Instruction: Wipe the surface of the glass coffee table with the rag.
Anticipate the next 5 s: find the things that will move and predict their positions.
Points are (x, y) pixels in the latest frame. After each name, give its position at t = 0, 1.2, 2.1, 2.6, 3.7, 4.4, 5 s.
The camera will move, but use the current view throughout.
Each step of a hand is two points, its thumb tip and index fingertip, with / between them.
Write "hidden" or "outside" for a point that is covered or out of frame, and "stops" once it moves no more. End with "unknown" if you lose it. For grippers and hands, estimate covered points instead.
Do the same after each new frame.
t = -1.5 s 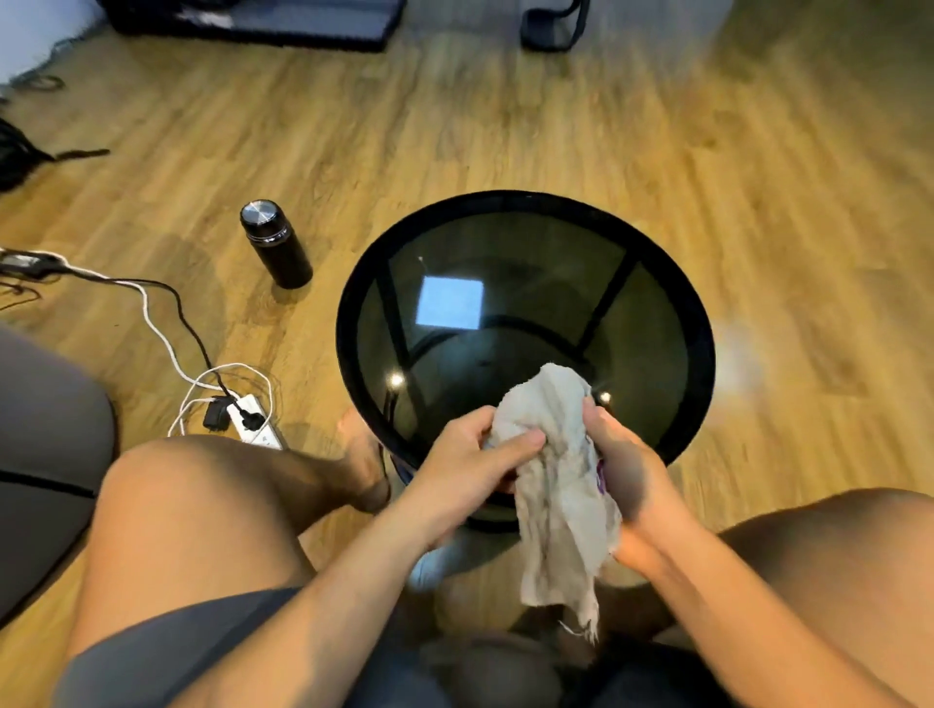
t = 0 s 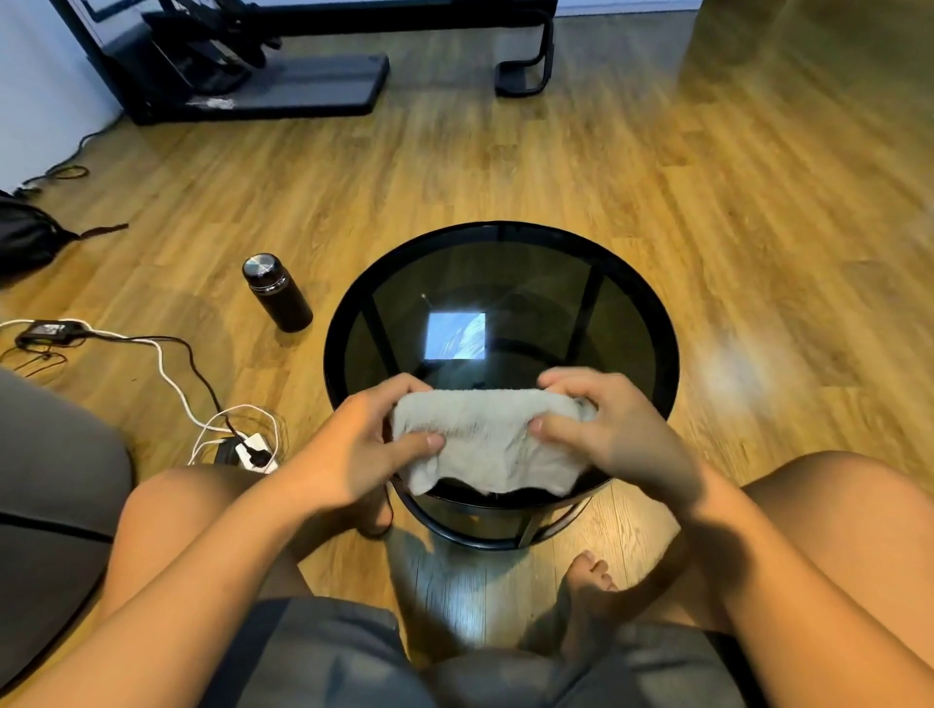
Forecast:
light grey rag with purple tag: (492, 438) (528, 236) (521, 376) (623, 284) (416, 457) (426, 378) (336, 306)
left hand: (444, 443)/(442, 417) (429, 381)/(415, 352) (421, 382)/(409, 356) (424, 383)/(411, 357) (373, 463)/(417, 430) (388, 401)/(390, 358) (319, 327)/(288, 307)
right hand: (530, 422)/(538, 416) (518, 239)/(534, 227) (535, 370)/(530, 355) (620, 285)/(637, 281) (393, 407)/(383, 382) (446, 386)/(445, 334) (344, 275)/(349, 251)

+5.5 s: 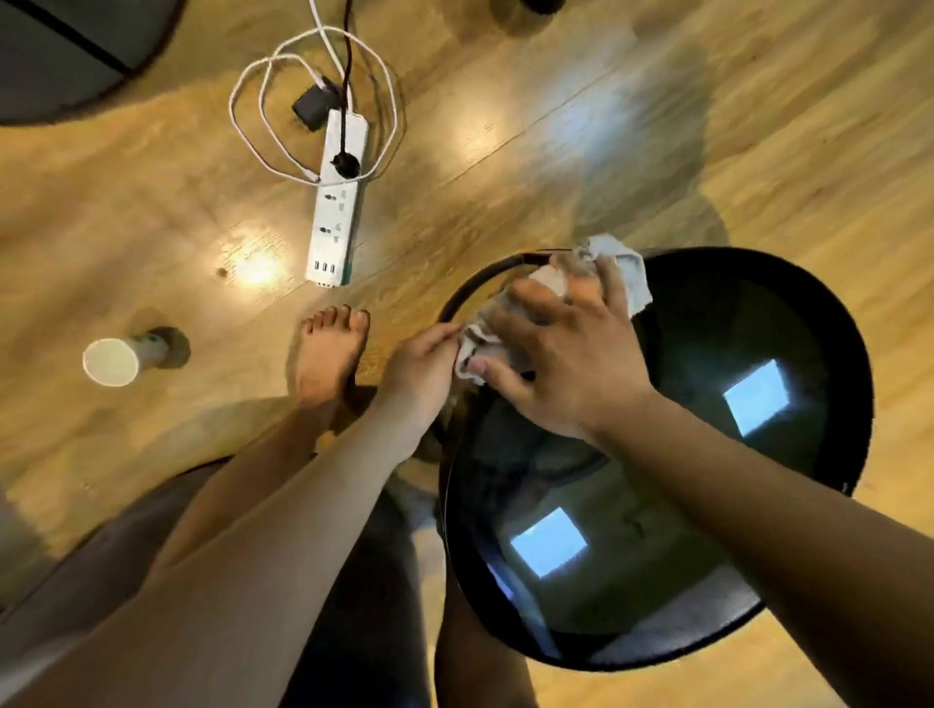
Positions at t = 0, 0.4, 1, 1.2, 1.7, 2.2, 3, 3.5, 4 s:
light grey rag with purple tag: (552, 292) (510, 327) (485, 383) (493, 389) (686, 233) (632, 240) (758, 226) (882, 330) (868, 313)
left hand: (440, 329)/(455, 319) (392, 368)/(376, 334) (425, 286)/(420, 266) (387, 346)/(382, 308) (346, 333)/(344, 311) (602, 323)/(587, 268) (673, 356)/(682, 301) (668, 354)/(678, 296) (741, 409)/(770, 329)
right hand: (479, 353)/(496, 327) (504, 350)/(520, 312) (454, 454)/(470, 429) (488, 438)/(479, 397) (717, 236)/(729, 248) (677, 260)/(691, 258) (800, 239)/(788, 269) (906, 337)/(862, 350) (887, 341)/(847, 348)

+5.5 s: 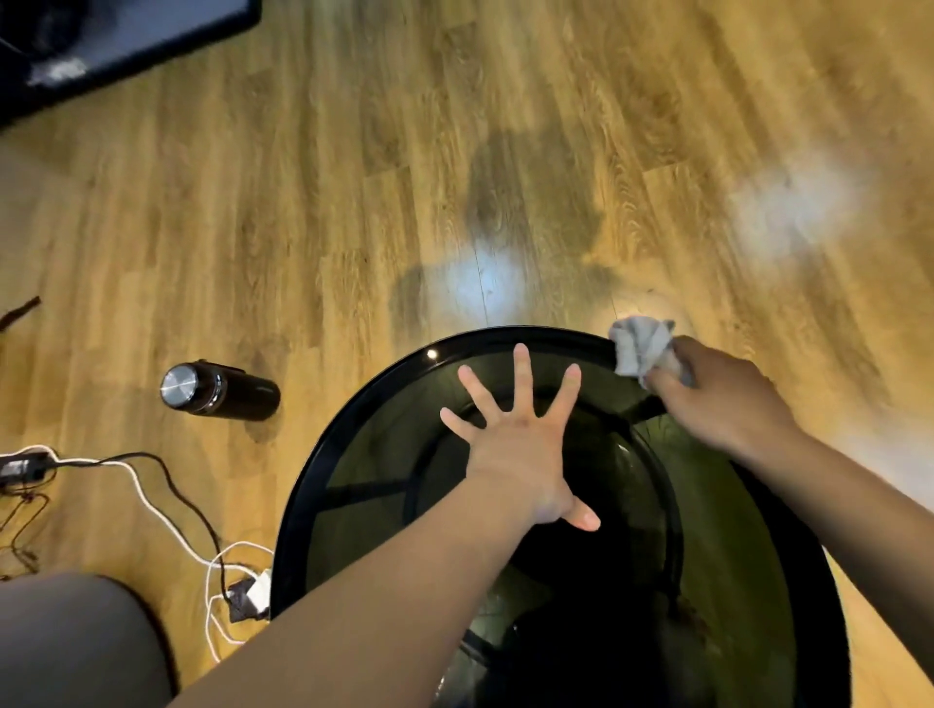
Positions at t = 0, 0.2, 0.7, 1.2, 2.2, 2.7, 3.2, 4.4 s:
light grey rag with purple tag: (645, 349) (485, 315) (825, 528) (521, 315) (841, 573) (728, 400) outside outside
left hand: (586, 520)/(572, 364) (588, 522)/(572, 370) (589, 520)/(574, 365) (586, 519)/(573, 367) (640, 688)/(682, 511) (643, 696)/(688, 515) (655, 699)/(686, 516) outside/(616, 600)
right hand: (642, 362)/(651, 363) (495, 323)/(499, 322) (751, 569)/(793, 518) (527, 327)/(533, 302) (829, 611)/(861, 570) (732, 446)/(736, 412) outside outside

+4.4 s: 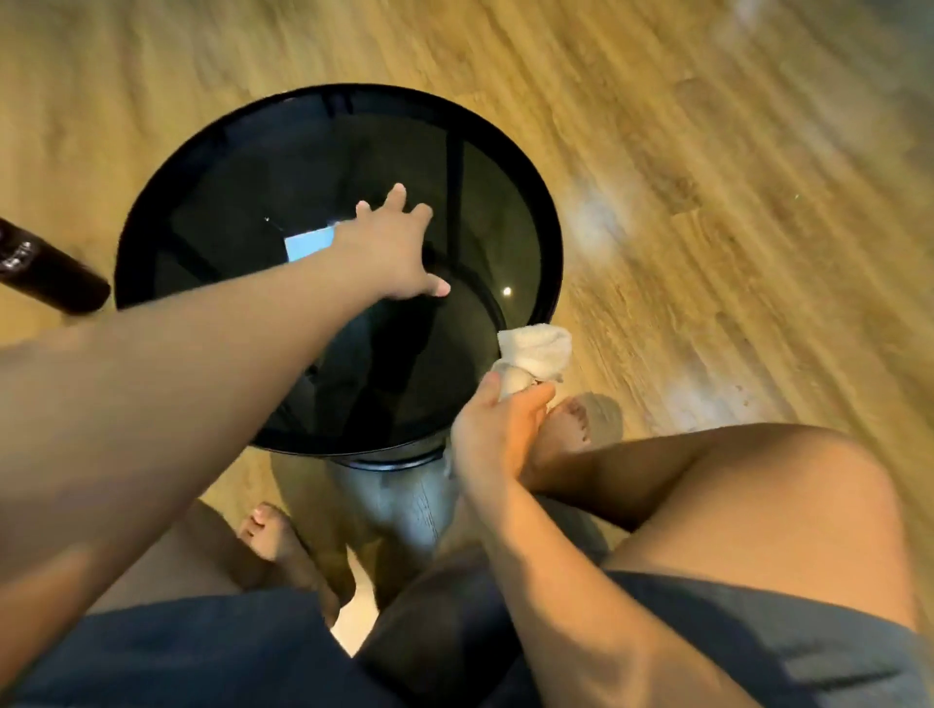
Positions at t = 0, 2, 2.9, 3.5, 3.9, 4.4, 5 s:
light grey rag with purple tag: (531, 359) outside (258, 435) (139, 349) (338, 427) (568, 315) (352, 440)
left hand: (447, 289)/(421, 208) outside/(8, 414) (52, 413)/(128, 387) (36, 387)/(103, 365) (124, 384)/(190, 378) (159, 392)/(190, 389) (363, 408)/(371, 389)
right hand: (498, 378)/(534, 385) (34, 338)/(3, 316) (263, 461)/(246, 442) (124, 352)/(140, 327) (333, 455)/(319, 463) (569, 335)/(564, 321) (369, 442)/(372, 391)

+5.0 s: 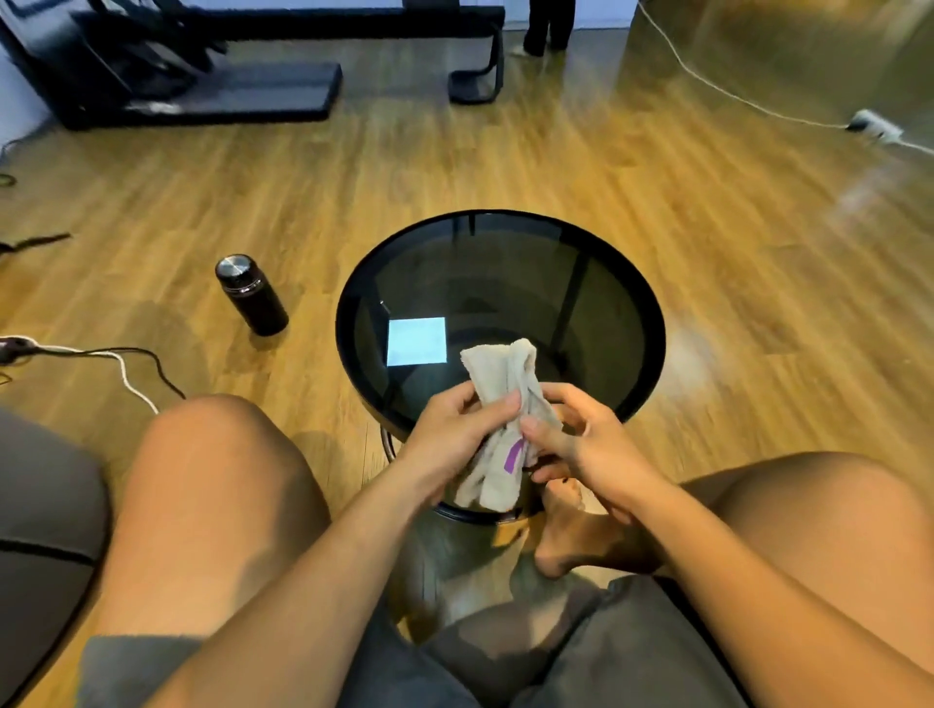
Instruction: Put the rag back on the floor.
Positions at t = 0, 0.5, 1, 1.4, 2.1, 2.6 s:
light grey rag with purple tag: (501, 420) (516, 408) (514, 407) (511, 409) (417, 341) (258, 407)
left hand: (518, 395)/(518, 391) (469, 362)/(483, 368) (471, 377)/(452, 340) (477, 410)/(474, 376) (352, 311)/(333, 301) (227, 432)/(213, 427)
right hand: (518, 418)/(518, 393) (580, 374)/(567, 381) (564, 371)/(578, 358) (543, 439)/(537, 387) (451, 316)/(456, 329) (295, 383)/(290, 357)

